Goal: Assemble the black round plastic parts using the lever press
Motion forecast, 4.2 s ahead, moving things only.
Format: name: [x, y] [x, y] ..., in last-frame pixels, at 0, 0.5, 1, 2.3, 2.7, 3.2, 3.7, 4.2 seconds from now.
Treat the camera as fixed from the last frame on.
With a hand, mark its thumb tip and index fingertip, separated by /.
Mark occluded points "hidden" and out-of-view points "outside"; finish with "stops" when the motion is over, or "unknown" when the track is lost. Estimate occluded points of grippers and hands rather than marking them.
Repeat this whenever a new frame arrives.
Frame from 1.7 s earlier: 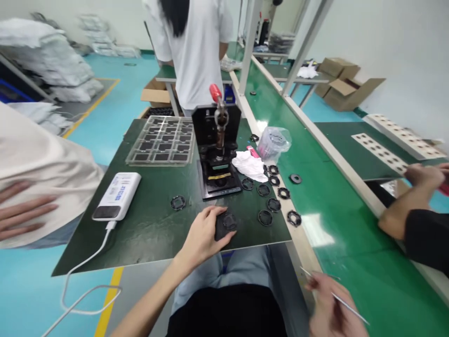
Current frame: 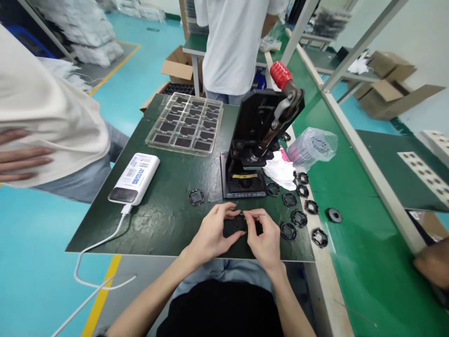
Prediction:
black round plastic frame: [239, 223] [237, 224] [242, 222] [240, 222] [240, 222] [238, 221] [251, 216] [250, 216]
black round plastic part: [334, 215] [334, 215] [334, 215] [334, 215] [334, 215] [334, 215] [334, 215] outside
left hand: [240, 232]/[236, 207] [238, 229]/[236, 209] [241, 230]/[235, 215] [240, 231]/[236, 211] [239, 229]/[236, 212] [239, 226]/[235, 212] [252, 225]/[237, 205] [252, 227]/[239, 205]
right hand: [248, 215]/[244, 218] [244, 215]/[241, 221] [272, 212]/[266, 211] [254, 212]/[247, 213] [247, 212]/[243, 217] [243, 211]/[239, 212] [418, 316]/[419, 303] outside

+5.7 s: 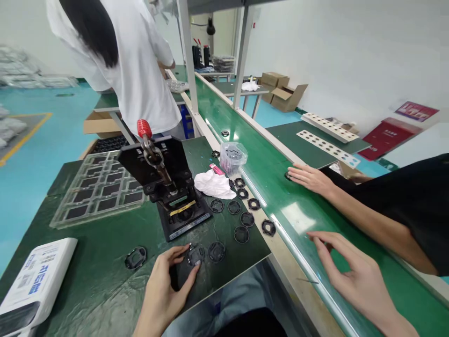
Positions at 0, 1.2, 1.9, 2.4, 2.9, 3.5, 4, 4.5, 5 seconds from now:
black round plastic part: [225, 133] [231, 136] [248, 151] [255, 167] [270, 204] [131, 206] [132, 204] stops
right hand: [318, 247]/[308, 241] [232, 142]/[231, 139] [244, 147]/[245, 148] unknown

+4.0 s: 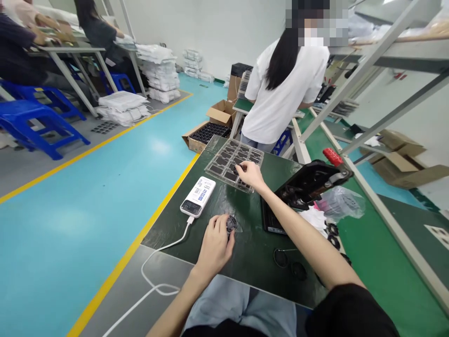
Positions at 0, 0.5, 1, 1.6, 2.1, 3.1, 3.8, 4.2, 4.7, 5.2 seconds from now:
black round plastic part: [336, 236] [336, 236] [336, 236] [336, 236] [336, 236] [336, 236] [336, 236] [336, 236] [336, 236] [333, 245]
black round plastic part: [324, 270] [324, 270] [324, 270] [330, 287] [252, 177] hidden hidden hidden hidden hidden
black round plastic part: [308, 228] [308, 228] [308, 228] [308, 228] [308, 228] [308, 228] [308, 228] [308, 230] [307, 264] [307, 266]
left hand: [231, 230]/[232, 216] [233, 228]/[234, 215] [304, 271]/[317, 265] [292, 291]/[312, 285] [231, 165]/[230, 158] [351, 292]/[371, 292] [334, 266]/[338, 255] [319, 252]/[318, 237] [308, 292]/[323, 279] [310, 297]/[320, 281]
right hand: [236, 167]/[236, 173] [274, 210]/[267, 209] [345, 286]/[344, 274] [341, 302]/[338, 291] [259, 188]/[252, 189] [369, 289]/[364, 275] [355, 256]/[349, 244] [360, 267]/[347, 253] [352, 259]/[345, 240] [330, 250]/[331, 238]

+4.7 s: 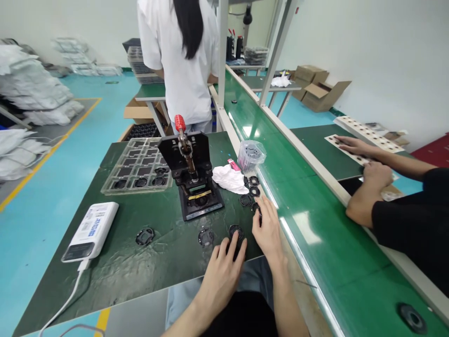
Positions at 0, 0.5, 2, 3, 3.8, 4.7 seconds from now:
black round plastic part: [255, 191] [255, 200] [248, 223] [256, 212] [249, 240] [244, 220]
black round plastic part: [246, 199] [246, 210] hidden hidden hidden hidden
black round plastic part: [235, 232] [233, 235] [137, 165] hidden hidden hidden
left hand: [236, 258]/[245, 239] [236, 264]/[241, 244] [137, 175]/[143, 166] [127, 172]/[126, 167] [163, 205]/[168, 197] [162, 172]/[155, 164]
right hand: [258, 210]/[253, 196] [243, 212]/[246, 198] [235, 222]/[242, 220] [238, 206]/[246, 210] [245, 212]/[245, 219] [239, 204]/[242, 206]

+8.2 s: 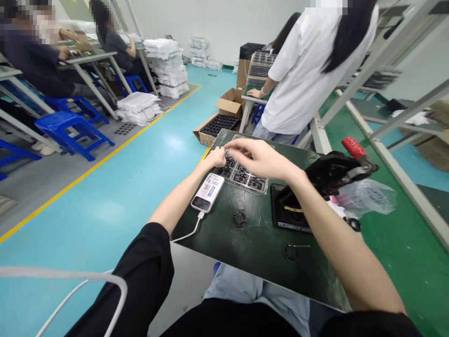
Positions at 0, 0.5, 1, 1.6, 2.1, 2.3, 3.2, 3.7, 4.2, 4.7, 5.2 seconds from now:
black round plastic part: [354, 225] [354, 225] [358, 223] [375, 226] [365, 213] [337, 196] [249, 142] hidden hidden hidden hidden
black round plastic part: hidden hidden hidden hidden [386, 221] [398, 224] [381, 223] [385, 223] [316, 232] [233, 138] [235, 139]
black round plastic part: hidden [376, 164] [376, 164] [376, 164] [376, 164] [376, 164] [376, 164] hidden hidden hidden [385, 195]
left hand: [229, 158]/[227, 153] [231, 156]/[228, 154] [235, 149]/[232, 148] [376, 234]/[378, 227] [362, 215]/[364, 218] [381, 225]/[388, 231] [254, 147]/[251, 142] [260, 147]/[260, 146] [317, 231]/[321, 232] [244, 137]/[239, 134] unknown
right hand: [238, 158]/[233, 153] [380, 241]/[382, 238] [351, 219]/[358, 220] [361, 224]/[369, 219] [389, 226]/[391, 221] [408, 230]/[408, 226] [385, 225]/[385, 219] [391, 225]/[397, 223] [321, 253]/[324, 239] [366, 274]/[359, 266] [407, 191]/[400, 193]

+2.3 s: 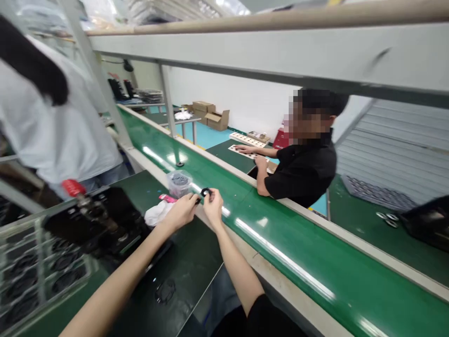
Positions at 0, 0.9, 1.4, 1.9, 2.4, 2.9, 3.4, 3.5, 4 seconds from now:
black round plastic part: [171, 208] outside hidden hidden hidden hidden hidden hidden hidden
black round plastic part: [206, 193] [195, 205] [195, 204] [111, 326] outside outside outside hidden hidden
black round plastic part: [180, 164] [180, 164] hidden hidden hidden [196, 178] [212, 186] [218, 190] [132, 335]
left hand: [197, 205]/[204, 203] [17, 259]/[6, 257] [3, 267]/[13, 258] [105, 326]/[130, 300] outside unknown
right hand: [209, 194]/[208, 190] [195, 206]/[196, 199] [194, 205]/[200, 197] [144, 320]/[124, 315] [210, 248]/[210, 242] [196, 172]/[196, 175] [213, 179]/[212, 186] [216, 187]/[214, 191] [165, 323]/[147, 320]

